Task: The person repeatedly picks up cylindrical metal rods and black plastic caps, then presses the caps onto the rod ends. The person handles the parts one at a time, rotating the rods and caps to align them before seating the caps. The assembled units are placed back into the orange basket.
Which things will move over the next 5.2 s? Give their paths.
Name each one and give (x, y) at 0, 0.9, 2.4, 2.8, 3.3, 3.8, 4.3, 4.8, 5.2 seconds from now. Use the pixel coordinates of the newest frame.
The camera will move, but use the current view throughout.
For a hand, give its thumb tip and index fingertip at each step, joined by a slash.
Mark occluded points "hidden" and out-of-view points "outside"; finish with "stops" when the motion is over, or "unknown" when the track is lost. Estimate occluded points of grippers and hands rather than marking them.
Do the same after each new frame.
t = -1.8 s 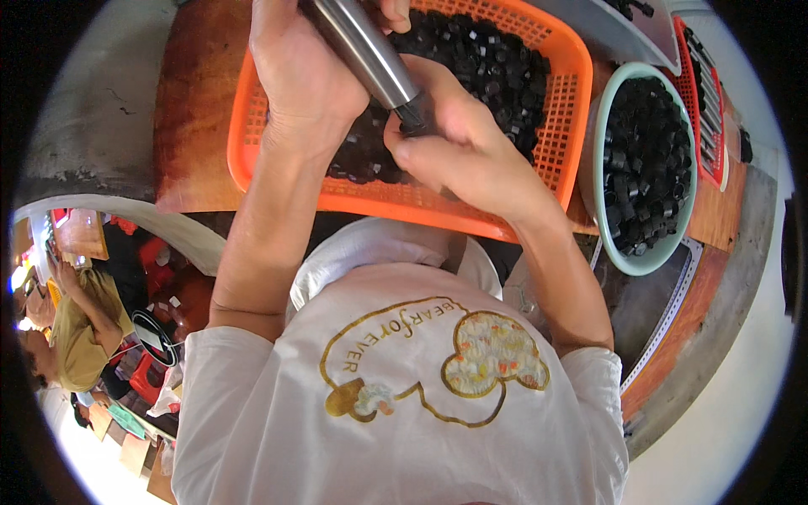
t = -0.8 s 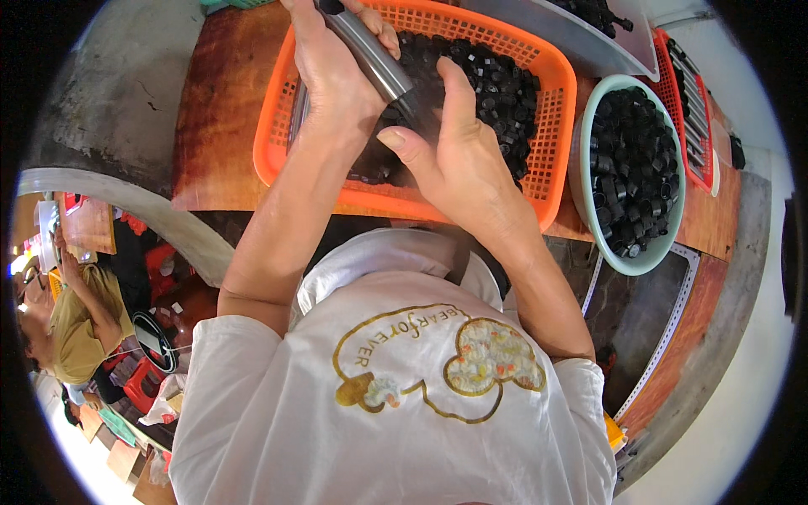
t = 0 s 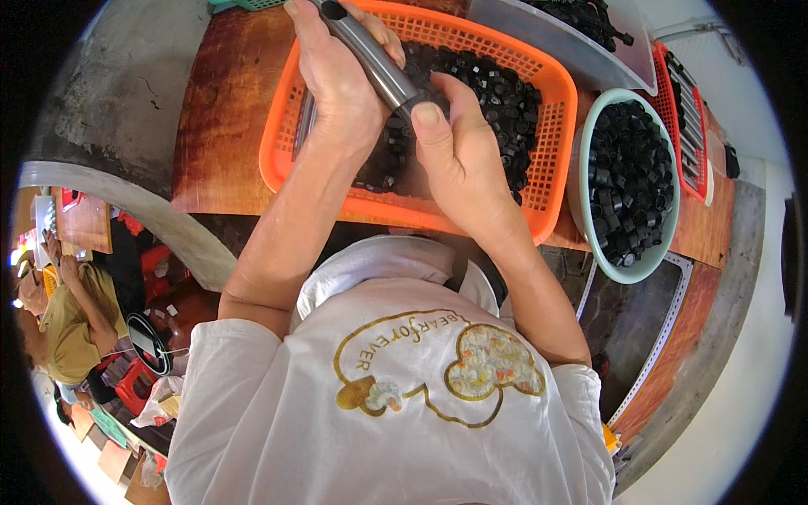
steel tube with side hole: (369, 57) (406, 51) (397, 94) (390, 77) (382, 73) (377, 61) (411, 65) (393, 62) (391, 64)
black plastic tube insert: (418, 109) (455, 131) (443, 163) (437, 151) (432, 138) (435, 132) (454, 142) (442, 138) (442, 137)
left hand: (282, 4)/(347, 15) (264, 51)/(243, 44) (299, 22)/(368, 48) (299, 16)/(367, 39) (305, 26)/(360, 48) (321, 27)/(376, 46) (343, 14)/(407, 38) (336, 23)/(394, 46) (337, 26)/(397, 51)
right hand: (403, 106)/(441, 78) (438, 147)/(450, 111) (425, 180)/(436, 174) (418, 171)/(449, 166) (422, 159)/(440, 104) (422, 161)/(427, 112) (423, 190)/(473, 70) (423, 179)/(469, 102) (425, 157)/(469, 82)

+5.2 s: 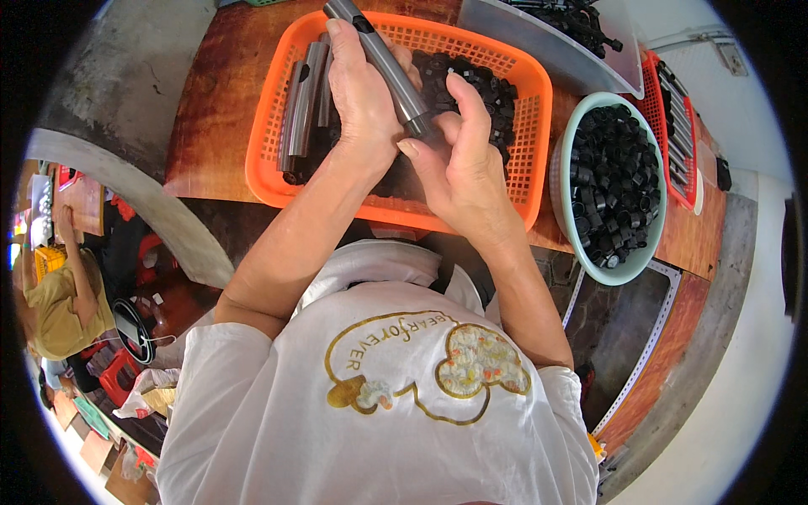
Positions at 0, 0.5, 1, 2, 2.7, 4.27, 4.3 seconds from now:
steel tube with side hole: (379, 59) (394, 67) (401, 65) (396, 64) (389, 61) (400, 71) (408, 73)
left hand: (331, 22)/(385, 47) (335, 10)/(378, 36) (352, 16)/(401, 40) (342, 23)/(410, 45) (339, 26)/(402, 48) (345, 13)/(401, 32) (351, 14)/(401, 32)
right hand: (407, 149)/(451, 77) (412, 170)/(456, 92) (407, 172)/(462, 74) (402, 161)/(450, 95) (407, 141)/(446, 80) (404, 133)/(439, 152) (411, 131)/(443, 152)

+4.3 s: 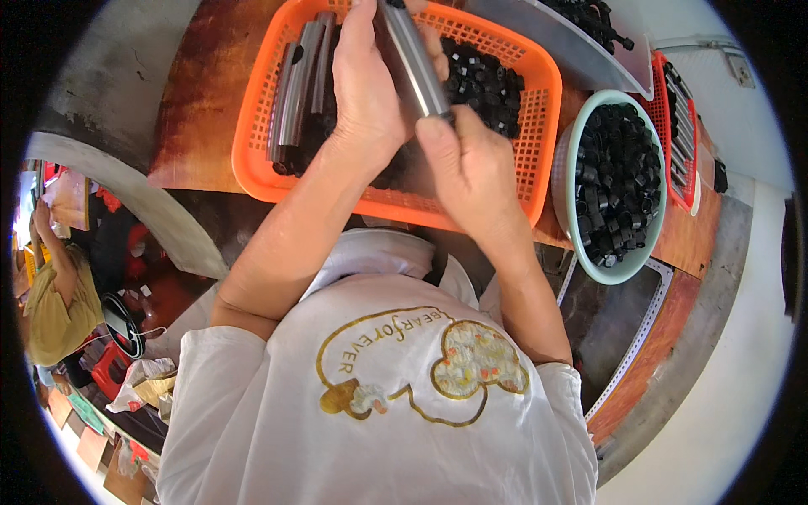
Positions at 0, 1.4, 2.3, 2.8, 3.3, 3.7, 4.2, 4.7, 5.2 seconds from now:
steel tube with side hole: (414, 58) (427, 72) (425, 74) (432, 77) (438, 86) (428, 74) (435, 52) (436, 59) (399, 55)
black plastic tube insert: (444, 120) (444, 126) (443, 120) (438, 139) (439, 139) (435, 126) hidden hidden hidden
short shiny metal sleeve: hidden (434, 137) hidden hidden hidden (448, 160) hidden hidden hidden
left hand: outside/(408, 13) outside/(407, 13) outside/(396, 16) outside/(424, 27) (431, 15)/(436, 43) (413, 6)/(422, 40) outside/(466, 21) outside/(455, 26) (333, 3)/(407, 26)
right hand: (416, 121)/(446, 144) (412, 166)/(453, 123) (412, 140)/(449, 116) (413, 183)/(451, 60) (414, 157)/(446, 69) (407, 146)/(444, 63) (410, 136)/(441, 143) (413, 139)/(455, 134) (417, 133)/(450, 137)

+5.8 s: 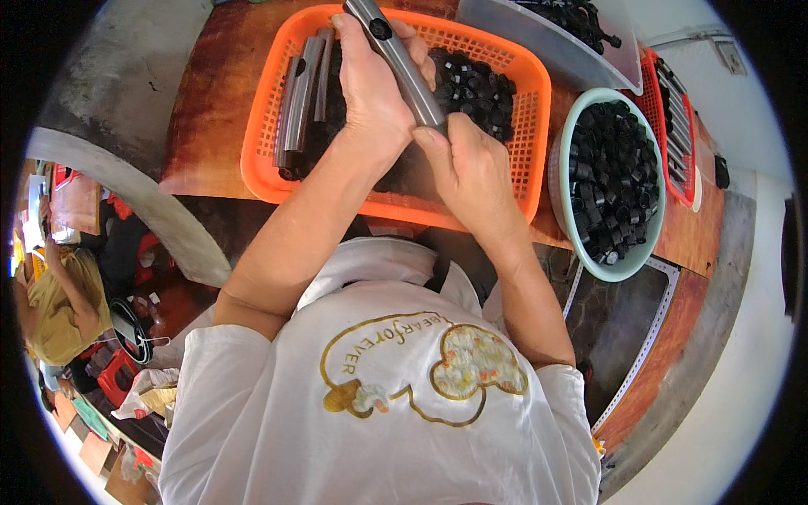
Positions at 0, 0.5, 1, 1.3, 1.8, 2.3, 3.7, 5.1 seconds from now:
steel tube with side hole: (396, 61) (387, 62) (353, 49) (395, 74) (385, 76) (392, 79) (429, 81) (445, 99)
black plastic tube insert: hidden (417, 128) (372, 108) (383, 149) (379, 139) (392, 146) (408, 165) hidden
short shiny metal sleeve: hidden (444, 132) (443, 149) stops
left hand: (333, 17)/(399, 34) (344, 20)/(398, 37) (317, 1)/(375, 3) (374, 12)/(434, 28) (364, 5)/(414, 22) (362, 6)/(413, 26) (407, 25)/(450, 38) (423, 29)/(471, 49)
right hand: (410, 135)/(448, 143) (396, 147)/(444, 67) (552, 99)/(553, 82) (618, 109)/(610, 102) (462, 110)/(463, 92) (456, 88)/(457, 74) (445, 47)/(435, 47) (485, 55)/(430, 63)

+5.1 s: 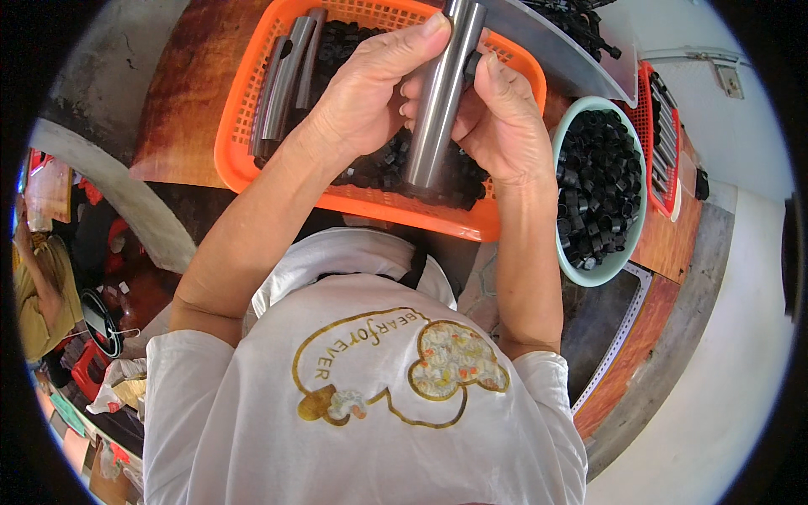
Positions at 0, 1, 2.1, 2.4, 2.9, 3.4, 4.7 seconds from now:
small black plastic cap: (472, 66) (479, 83) hidden hidden hidden hidden hidden
left hand: (428, 19)/(475, 46) (435, 30)/(487, 56) (413, 11)/(472, 53) (417, 19)/(473, 61) (422, 23)/(468, 59) (414, 11)/(457, 49) (412, 2)/(449, 35)
right hand: (493, 54)/(430, 56) (510, 63)/(432, 41) (481, 56)/(429, 58) (483, 61)/(436, 70) (474, 63)/(421, 61) (456, 60)/(414, 52) (469, 47)/(425, 67)

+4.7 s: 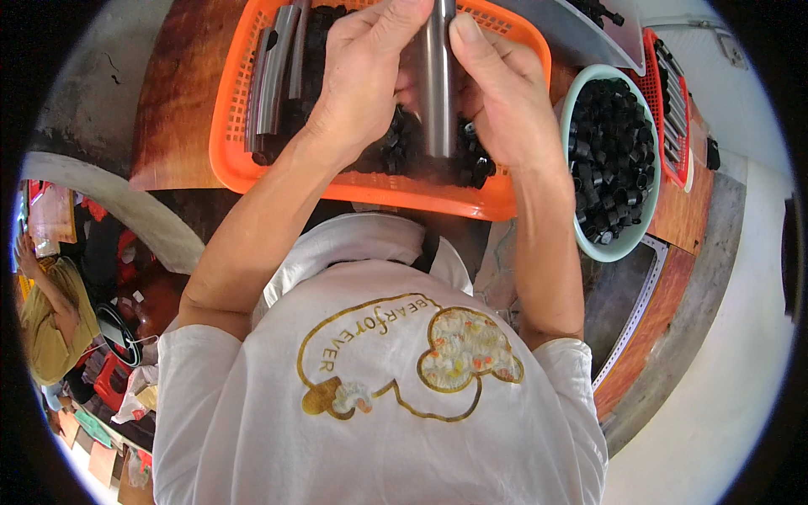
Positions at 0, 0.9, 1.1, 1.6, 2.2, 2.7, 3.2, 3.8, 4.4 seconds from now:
steel tube with side hole: (437, 73) (400, 52) (397, 55) (391, 65) (377, 55) (362, 53) (342, 47) (340, 45) (326, 45)
black plastic tube insert: hidden hidden hidden (400, 154) (406, 106) (407, 110) (409, 130) hidden hidden
left hand: outside/(442, 7) outside outside outside outside outside/(333, 3) (253, 6)/(329, 4) (235, 1)/outside (226, 2)/outside
right hand: (464, 18)/(420, 43) (426, 33)/(444, 31) (439, 29)/(441, 52) (438, 35)/(452, 55) (376, 137)/(428, 130) (365, 133)/(422, 130) (376, 139)/(402, 134) (372, 142)/(397, 145) (370, 135)/(388, 149)

